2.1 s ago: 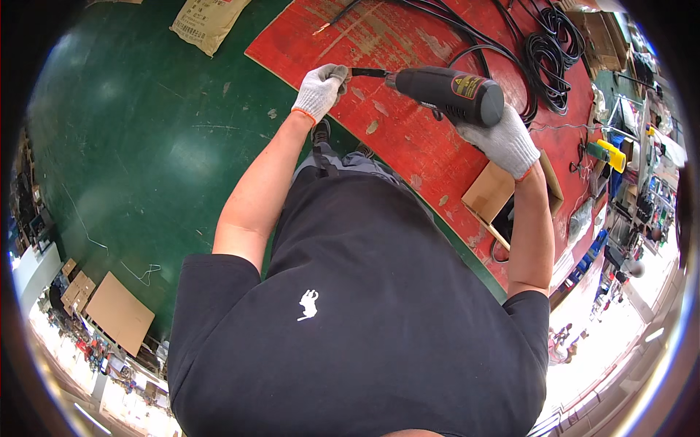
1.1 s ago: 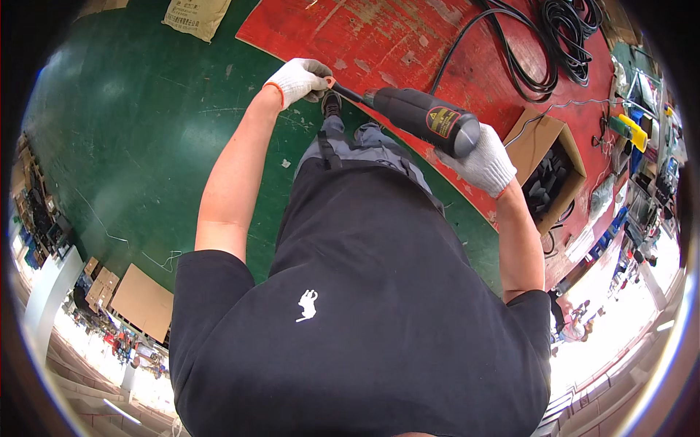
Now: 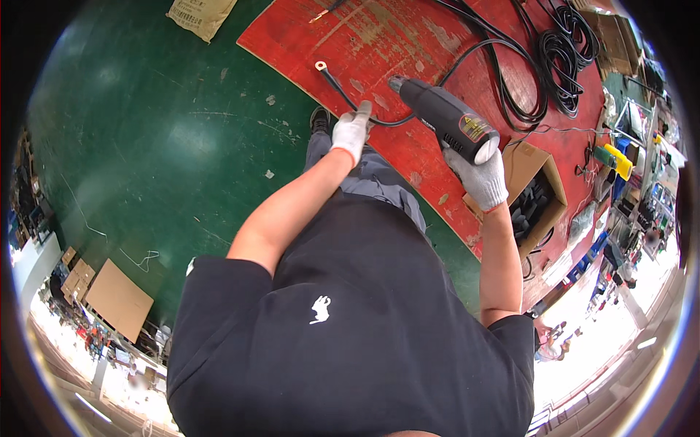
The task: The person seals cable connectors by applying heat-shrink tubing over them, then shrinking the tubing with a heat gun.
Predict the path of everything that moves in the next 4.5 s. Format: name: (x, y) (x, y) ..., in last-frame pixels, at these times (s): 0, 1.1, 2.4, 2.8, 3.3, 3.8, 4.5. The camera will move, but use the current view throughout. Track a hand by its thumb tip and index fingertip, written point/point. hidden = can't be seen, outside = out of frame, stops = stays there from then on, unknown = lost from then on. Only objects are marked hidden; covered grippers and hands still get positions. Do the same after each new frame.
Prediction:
black heat gun: (446, 118) (521, 152) (533, 148) (526, 138) (524, 138) (520, 125) (492, 116)
black cable with copper ring lug: (389, 122) (456, 85) (456, 71) (453, 67) (453, 72) (411, 102) (421, 124)
left hand: (366, 104)/(365, 119) (447, 98)/(445, 91) (444, 84)/(441, 74) (440, 81)/(438, 72) (443, 85)/(441, 74) (405, 54)/(411, 59) (393, 54)/(412, 65)
right hand: (444, 154)/(452, 139) (510, 179)/(519, 164) (517, 175)/(531, 159) (510, 167)/(524, 150) (509, 167)/(523, 149) (501, 156)/(515, 137) (482, 150)/(493, 127)

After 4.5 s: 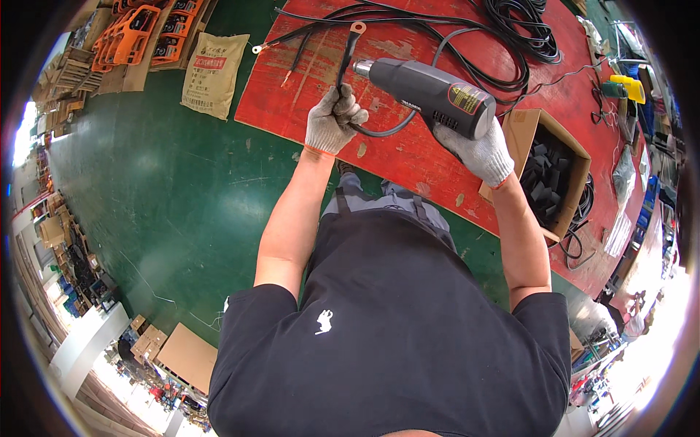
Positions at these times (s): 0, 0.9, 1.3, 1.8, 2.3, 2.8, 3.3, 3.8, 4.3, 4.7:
black heat gun: (433, 96) (495, 124) (490, 136) (498, 122) (501, 95) (465, 67) (463, 71) (457, 100) (473, 105) (486, 95)
black cable with copper ring lug: (381, 133) (362, 83) (369, 80) (362, 77) (365, 106) (378, 122) (377, 122) (377, 120) (391, 69) (398, 67)
left hand: (331, 87)/(347, 88) (402, 112)/(393, 114) (410, 106)/(400, 105) (401, 101)/(390, 101) (338, 69)/(346, 72) (326, 72)/(344, 77) (330, 75)/(350, 82) (340, 75)/(355, 85) (384, 83)/(380, 82) (396, 84)/(387, 82)
right hand: (437, 131)/(441, 105) (494, 159)/(505, 136) (489, 175)/(500, 151) (493, 156)/(505, 135) (495, 134)/(501, 110) (460, 109)/(466, 80) (463, 107)/(466, 79) (462, 138)/(469, 105) (479, 140)/(486, 117) (484, 134)/(494, 115)

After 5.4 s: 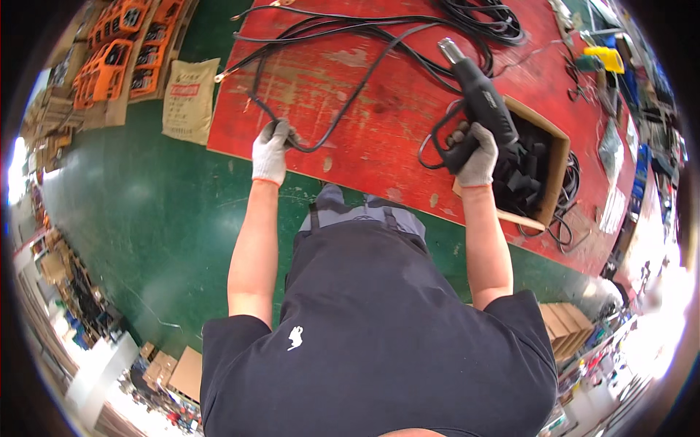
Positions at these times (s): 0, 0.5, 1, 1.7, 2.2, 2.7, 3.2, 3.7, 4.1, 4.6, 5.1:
black heat gun: (482, 105) (473, 109) (463, 105) (437, 118) (396, 140) (396, 144) (397, 149) (395, 149) (388, 152) (425, 199) (433, 199)
black cable with copper ring lug: (326, 137) (334, 134) (333, 134) (332, 132) (337, 114) (369, 69) (376, 39) (378, 49) (349, 73) (321, 90) (320, 103)
left hand: (283, 123)/(287, 123) (298, 119)/(302, 119) (302, 118)/(308, 121) (296, 121)/(303, 118) (315, 106)/(318, 111) (346, 81)/(346, 84) (355, 51)/(354, 56) (356, 58)/(353, 64) (345, 57)/(344, 60) (308, 76)/(309, 76) (306, 102)/(308, 100)
right hand: (476, 127)/(470, 116) (463, 127)/(460, 123) (454, 127)/(451, 127) (426, 152)/(437, 142) (401, 167)/(407, 146) (398, 176)/(406, 154) (396, 179)/(408, 158) (394, 180)/(402, 163) (396, 177)/(406, 158) (440, 182)/(436, 181) (439, 183)/(436, 181)

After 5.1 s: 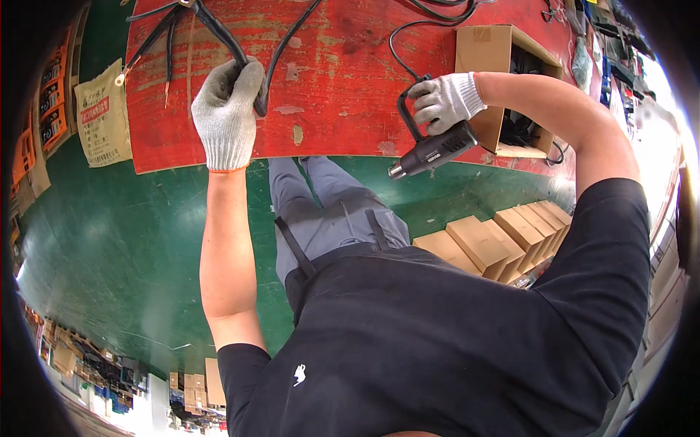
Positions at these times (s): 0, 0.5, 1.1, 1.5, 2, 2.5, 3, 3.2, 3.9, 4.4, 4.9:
black heat gun: (436, 146) (432, 132) (432, 122) stops
black cable with copper ring lug: (273, 61) (289, 43) outside outside outside (274, 28) (271, 35) (273, 47) (306, 26) (314, 21) (326, 13)
left hand: (253, 66)/(252, 62) (272, 71)/(271, 66) (313, 52)/(309, 52) (324, 43)/(314, 40) (303, 9)/(306, 24) outside outside outside outside outside outside/(302, 2)
right hand: (438, 126)/(436, 125) (434, 109)/(432, 110) (389, 60)/(382, 41) (340, 18)/(335, 17) outside outside outside outside (345, 45)/(336, 40) (333, 78)/(326, 75) (335, 97)/(327, 92)

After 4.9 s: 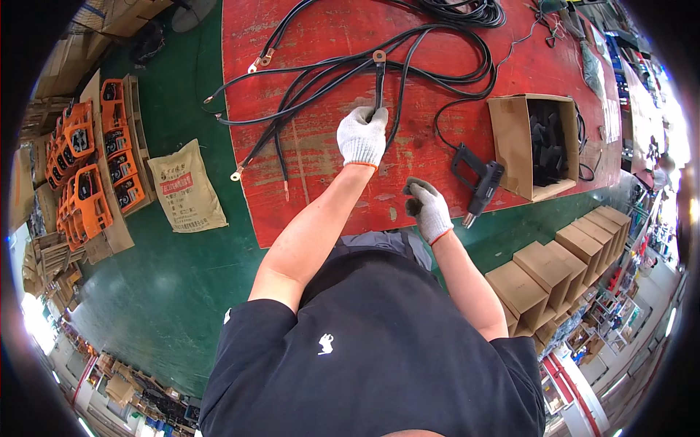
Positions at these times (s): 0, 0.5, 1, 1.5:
black cable with copper ring lug: (396, 122) (380, 162) (363, 187) (367, 181)
left hand: (381, 112)/(377, 116) (346, 148)/(346, 149) (315, 214)/(322, 217) (253, 167)/(236, 159)
right hand: (415, 186)/(408, 181) (402, 195)/(398, 188) (360, 208)/(353, 198) (365, 211)/(356, 195)

